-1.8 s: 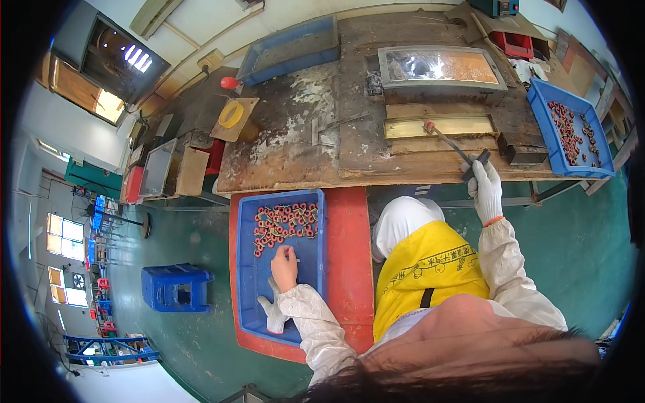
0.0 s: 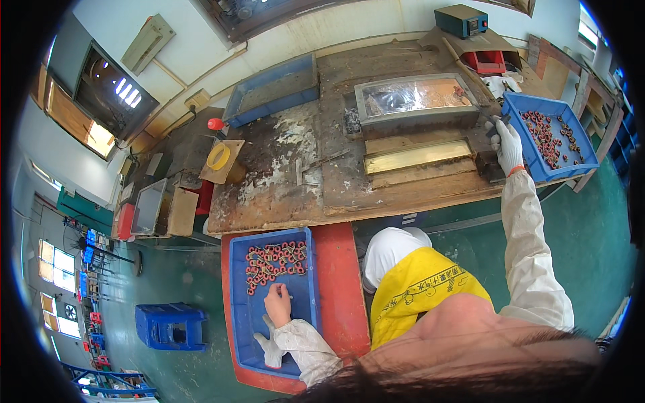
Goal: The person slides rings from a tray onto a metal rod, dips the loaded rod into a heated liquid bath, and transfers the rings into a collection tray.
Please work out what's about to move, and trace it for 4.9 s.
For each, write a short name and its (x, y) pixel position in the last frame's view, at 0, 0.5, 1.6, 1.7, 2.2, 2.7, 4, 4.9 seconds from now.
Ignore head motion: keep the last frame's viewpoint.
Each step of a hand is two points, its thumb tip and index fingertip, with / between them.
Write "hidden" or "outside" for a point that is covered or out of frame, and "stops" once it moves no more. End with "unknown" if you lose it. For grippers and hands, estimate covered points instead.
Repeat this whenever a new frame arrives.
T-handled metal rod: (483, 110) hidden (483, 111) (483, 111) (484, 112) (482, 109) (534, 104) (537, 91)
pair of red wire-wound rings: (459, 92) hidden (459, 92) (459, 93) (460, 93) (460, 89) (504, 68) (478, 56)

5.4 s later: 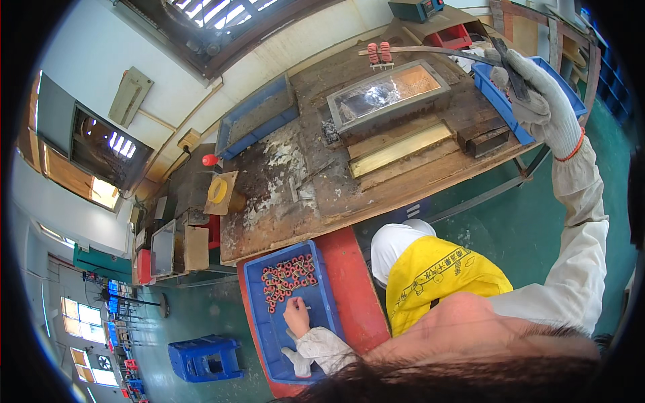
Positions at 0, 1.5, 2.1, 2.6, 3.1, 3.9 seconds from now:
T-handled metal rod: (464, 54) (400, 112) (400, 112) (399, 112) (397, 90) (413, 72)
pair of red wire-wound rings: (379, 53) (364, 105) (365, 106) (364, 105) (351, 86) (346, 72)
right hand: (520, 56)/(493, 54) (419, 110)/(413, 109) (419, 110)/(413, 110) (419, 109)/(413, 109) (426, 84)/(416, 89) (465, 73)/(447, 75)

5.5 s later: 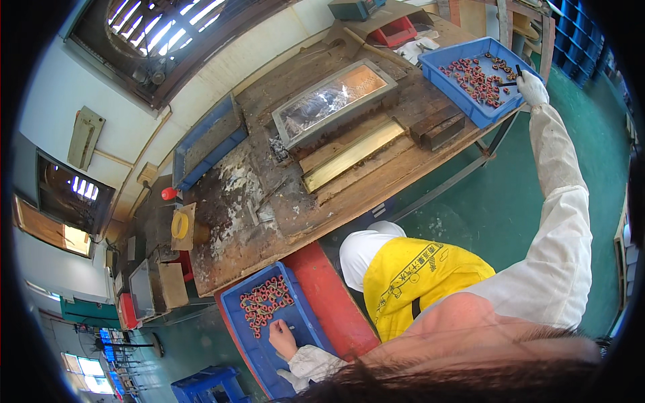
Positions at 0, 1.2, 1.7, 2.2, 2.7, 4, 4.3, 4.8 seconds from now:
T-handled metal rod: (504, 84) (509, 80) (506, 80) (480, 59) (285, 272) (290, 293) stops
red wire-wound ring: hidden hidden hidden hidden hidden (272, 325) (278, 323) (262, 316)
right hand: (520, 74)/(523, 75) (525, 72)/(527, 73) (522, 73)/(525, 75) (501, 60)/(497, 58) (312, 253)/(307, 254) (306, 280)/(303, 281) stops

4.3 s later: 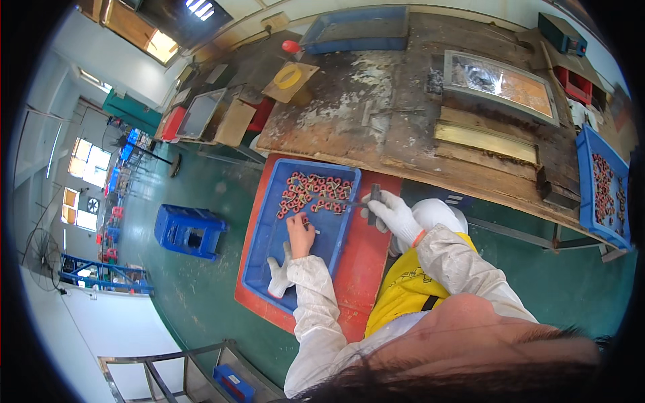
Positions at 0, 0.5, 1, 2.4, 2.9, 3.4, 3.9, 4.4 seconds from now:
red wire-wound ring: (304, 220) (298, 205) (304, 203) (326, 202) (327, 209) stops
red wire-wound ring: hidden hidden hidden (305, 217) (304, 208) (313, 206) (312, 210) (312, 214)
left hand: (308, 224)/(301, 217) (303, 209)/(300, 204) (302, 208)/(299, 198) (303, 216)/(305, 215) (298, 210)/(302, 205) (304, 210)/(308, 200) (314, 216)/(312, 202) (317, 220)/(316, 207)

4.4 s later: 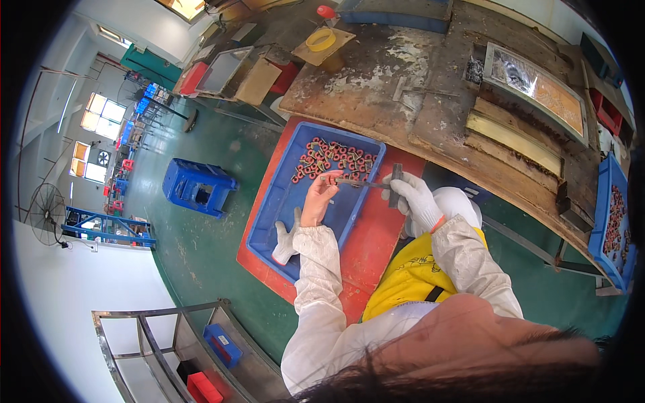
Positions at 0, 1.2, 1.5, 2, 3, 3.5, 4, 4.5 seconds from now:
T-handled metal rod: (367, 184) (369, 184) (391, 163) (511, 153) (520, 162) (517, 165) (517, 167) (558, 151)
red wire-wound ring: (351, 182) (351, 180) (355, 152) (491, 121) (506, 134) (504, 136) (504, 135) (543, 118)
red wire-wound ring: (333, 180) (338, 179) (348, 149) (488, 117) (503, 130) (502, 132) (502, 131) (540, 114)
left hand: (337, 187)/(337, 174) (332, 186)/(330, 168) (290, 176)/(301, 162) (257, 328)/(194, 281) (273, 347)/(217, 333) (276, 176)/(294, 136) (296, 161)/(313, 147) (307, 161)/(321, 152)
right hand: (398, 181)/(388, 182) (396, 182)/(387, 182) (423, 169)/(413, 167) (529, 179)/(524, 170) (533, 187)/(530, 179) (530, 188)/(527, 182) (529, 190)/(527, 183) (571, 182)/(567, 174)

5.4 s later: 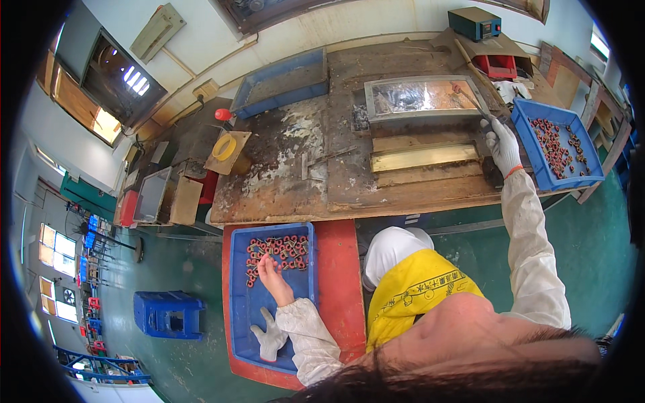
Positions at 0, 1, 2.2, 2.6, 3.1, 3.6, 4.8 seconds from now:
T-handled metal rod: (478, 107) (476, 107) (476, 108) (476, 108) (477, 108) (477, 108) (458, 71)
red wire-wound ring: (458, 93) (458, 94) (459, 94) (459, 93) (459, 94) (459, 94) (409, 58)
red wire-wound ring: (455, 90) (455, 91) (456, 91) (456, 90) (456, 92) (456, 92) (400, 57)
right hand: (496, 120)/(489, 116) (495, 121)/(489, 118) (495, 121)/(489, 118) (495, 121)/(489, 118) (495, 121)/(490, 118) (495, 121)/(489, 118) (506, 81)/(488, 80)

